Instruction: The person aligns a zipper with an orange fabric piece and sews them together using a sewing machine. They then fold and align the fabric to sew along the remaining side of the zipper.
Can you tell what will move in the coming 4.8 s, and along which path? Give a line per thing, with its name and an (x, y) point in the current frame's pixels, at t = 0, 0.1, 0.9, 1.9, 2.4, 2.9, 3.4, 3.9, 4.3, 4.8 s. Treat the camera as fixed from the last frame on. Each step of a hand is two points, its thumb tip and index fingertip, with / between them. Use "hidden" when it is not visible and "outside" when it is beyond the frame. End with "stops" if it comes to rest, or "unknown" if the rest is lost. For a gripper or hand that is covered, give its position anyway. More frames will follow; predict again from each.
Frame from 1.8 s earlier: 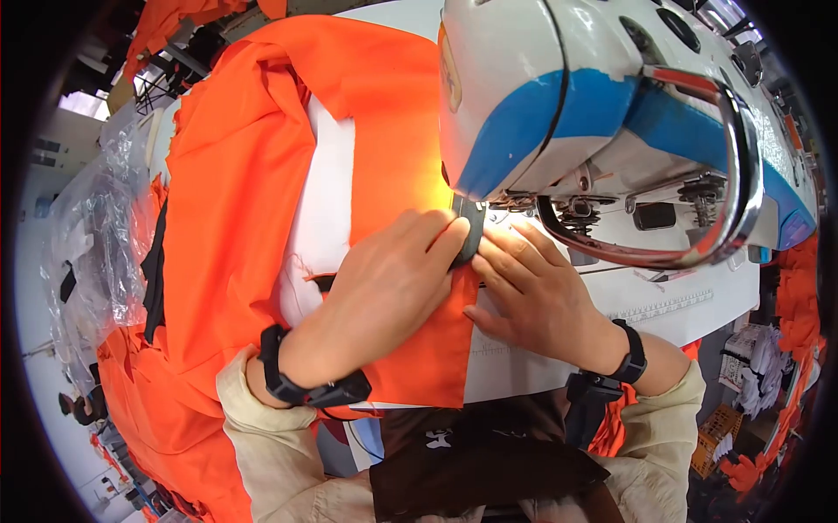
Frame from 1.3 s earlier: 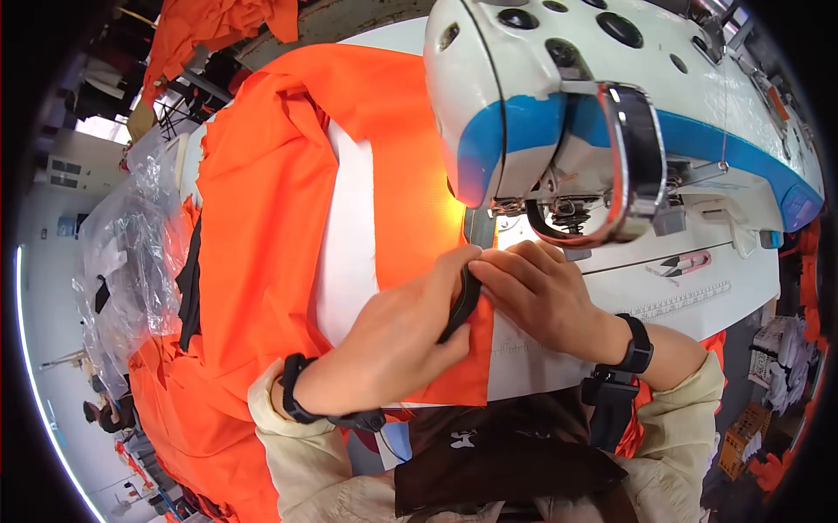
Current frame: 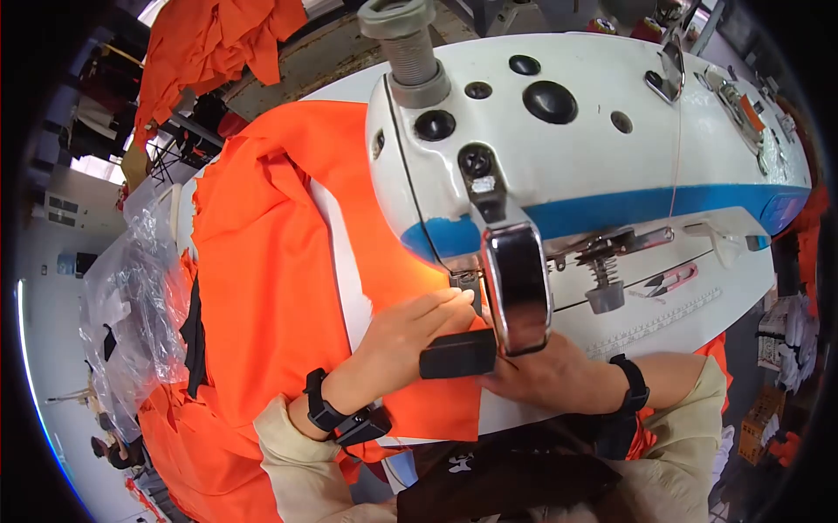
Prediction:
orange fabric garment piece: (301, 255) (303, 258) (313, 266) (306, 281) (304, 289) (306, 286) (311, 284) (314, 283) stops
black zipper: (469, 307) (474, 306) (488, 310) (539, 335) (491, 324) (501, 321) (503, 325) (483, 301) (485, 302) (488, 331)
left hand: (454, 337)/(467, 305) (459, 339)/(474, 307) (462, 325)/(481, 292) (453, 327)/(450, 285) (389, 284)/(405, 278) (435, 310)/(433, 285) (464, 331)/(456, 296) (463, 331)/(459, 295) (468, 333)/(463, 289) (475, 354)/(473, 315)
right hand: (485, 373)/(483, 336) (486, 373)/(485, 339) (498, 361)/(482, 343) (512, 329)/(509, 297) (509, 345)/(485, 319) (512, 336)/(489, 305) (510, 347)/(493, 322) (510, 345)/(495, 309) (509, 343)/(496, 308) (508, 353)/(490, 329)

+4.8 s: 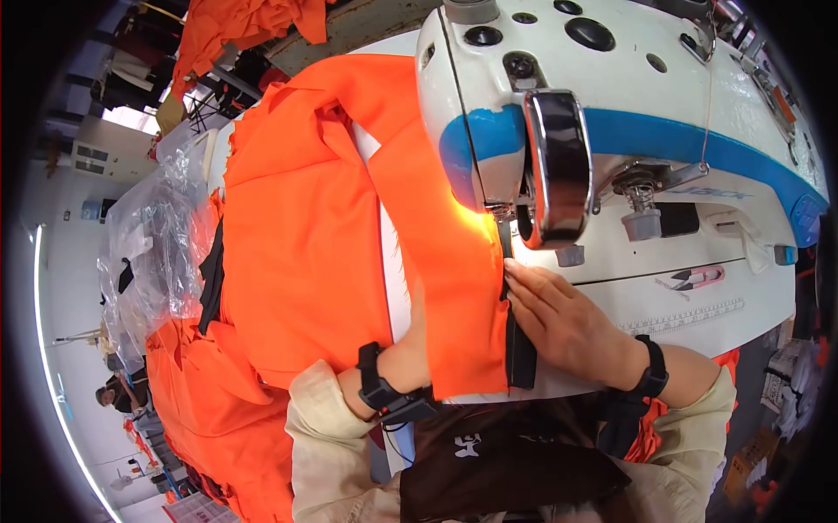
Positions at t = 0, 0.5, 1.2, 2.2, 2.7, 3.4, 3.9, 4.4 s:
orange fabric garment piece: (347, 222) (352, 234) (353, 226) (352, 211) (348, 211) (358, 209) stops
black zipper: (511, 294) (513, 294) (511, 271) (514, 298) (518, 292) (507, 267) (508, 262) (513, 243)
left hand: (494, 317)/(498, 278) (488, 317)/(496, 275) (480, 373)/(510, 279) (475, 320)/(504, 291) (486, 318)/(509, 286) (482, 315)/(506, 291) (487, 321)/(510, 293) (499, 284)/(510, 260)
right hand: (528, 320)/(513, 292) (532, 318)/(523, 289) (525, 308)/(522, 292) (527, 361)/(517, 328) (537, 346)/(524, 318) (519, 354)/(520, 326) (516, 366)/(518, 328) (524, 324)/(516, 299)

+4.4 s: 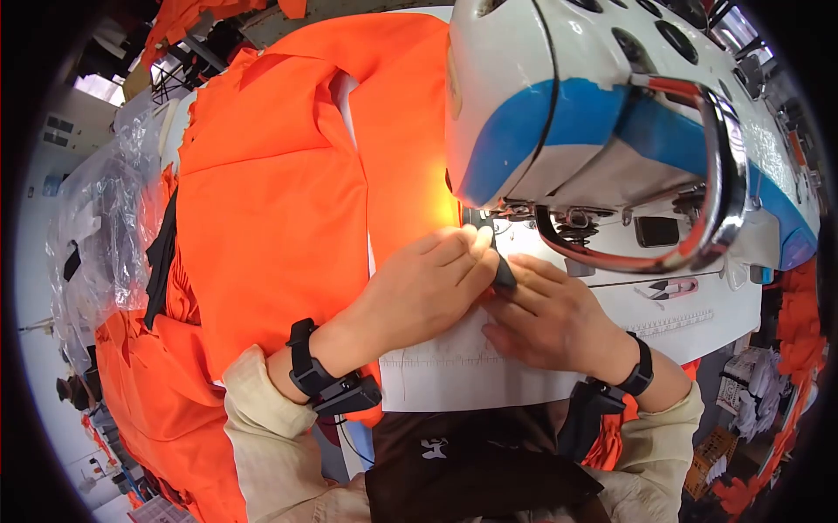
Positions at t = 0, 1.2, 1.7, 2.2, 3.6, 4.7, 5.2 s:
orange fabric garment piece: (321, 190) (319, 186) (316, 182) (318, 179) (310, 176) (311, 171) (273, 200)
black zipper: (491, 242) (488, 238) (484, 224) (485, 224) (450, 94) (448, 83) (409, 112)
left hand: (474, 285)/(489, 260) (468, 279)/(470, 262) (466, 253)/(471, 237) (467, 253)/(478, 236) (470, 262)/(461, 230) (466, 269)/(461, 238) (407, 231)/(391, 171)
right hand: (497, 328)/(491, 302) (502, 314)/(491, 288) (507, 299)/(494, 268) (511, 306)/(493, 271) (511, 274)/(506, 242) (514, 261)/(506, 235) (567, 295)/(568, 258)

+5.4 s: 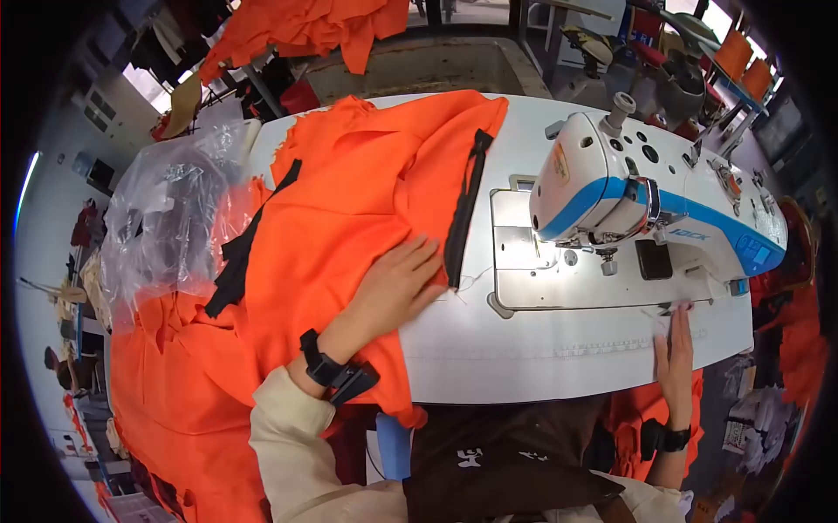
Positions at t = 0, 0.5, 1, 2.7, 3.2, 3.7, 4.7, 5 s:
orange fabric garment piece: (360, 222) (351, 225) (339, 238) (529, 325) (636, 469) outside (542, 391) (534, 371)
black zipper: (465, 209) (495, 195) hidden (572, 349) hidden hidden (548, 330) (555, 360)
left hand: (439, 285)/(439, 254) (469, 257)/(450, 260) (426, 222)/(410, 237) (521, 295)/(540, 282) unknown
right hand: (657, 336)/(670, 309) (464, 319)/(495, 248) (427, 307)/(460, 260) (685, 416)/(660, 403) unknown

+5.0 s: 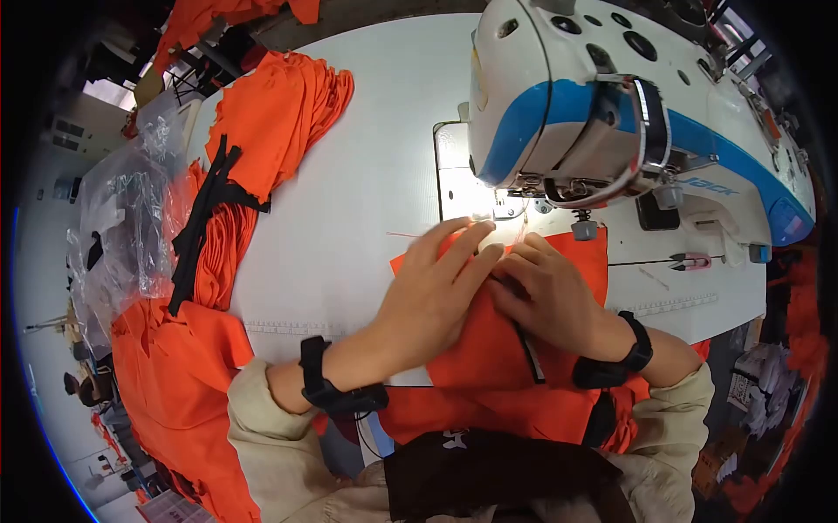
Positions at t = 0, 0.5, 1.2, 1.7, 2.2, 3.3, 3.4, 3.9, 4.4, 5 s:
orange fabric garment piece: (498, 353) (498, 345) (491, 354) (487, 347) (484, 343) (479, 376) (478, 383) (467, 449) outside (537, 391)
black zipper: (524, 340) (528, 320) (510, 317) (503, 305) (501, 295) (515, 278) (512, 280) (482, 354) (498, 338) (507, 327)
left hand: (469, 281)/(493, 241) (451, 239)/(458, 203) (489, 305)/(489, 248) (479, 287)/(487, 222) (484, 283)/(487, 215) (393, 411)/(393, 400) (390, 416)/(391, 403) (336, 436)/(342, 416) unknown
right hand: (491, 290)/(501, 276) (509, 271)/(520, 274) (508, 298)/(503, 261) (507, 295)/(501, 252) (501, 264)/(514, 221) (523, 445)/(518, 400) (527, 417)/(534, 378) (568, 438)/(553, 420) (662, 432)/(684, 406) (535, 456)/(543, 448)

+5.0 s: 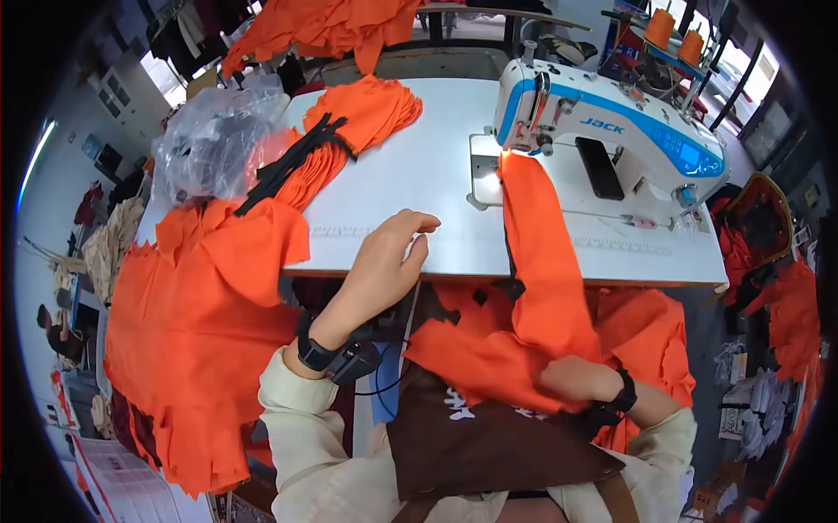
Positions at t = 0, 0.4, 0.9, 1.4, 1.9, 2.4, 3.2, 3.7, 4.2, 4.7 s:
orange fabric garment piece: (537, 320) (533, 291) (470, 278) (486, 281) (484, 302) (484, 303) (496, 276) (498, 295) (500, 298) (495, 279)
black zipper: (511, 261) (510, 244) (498, 219) (511, 218) (504, 213) (503, 224) (506, 227) (507, 232) (504, 232) (511, 226)
left hand: (426, 238)/(437, 225) (507, 278)/(505, 256) (461, 359)/(470, 343) (448, 264)/(479, 282) (458, 287)/(466, 280) (488, 293)/(492, 291) (490, 295)/(491, 299) (486, 290)/(496, 300) (480, 287)/(491, 290) (485, 291)/(493, 299)
right hand: (543, 388)/(548, 384) (562, 262)/(575, 250) (457, 319)/(451, 307) (490, 325)/(491, 320) (528, 307)/(529, 316) (502, 328)/(495, 314) (514, 238)/(511, 219) (546, 281)/(543, 269) (552, 289)/(549, 279) (528, 249)/(527, 227)

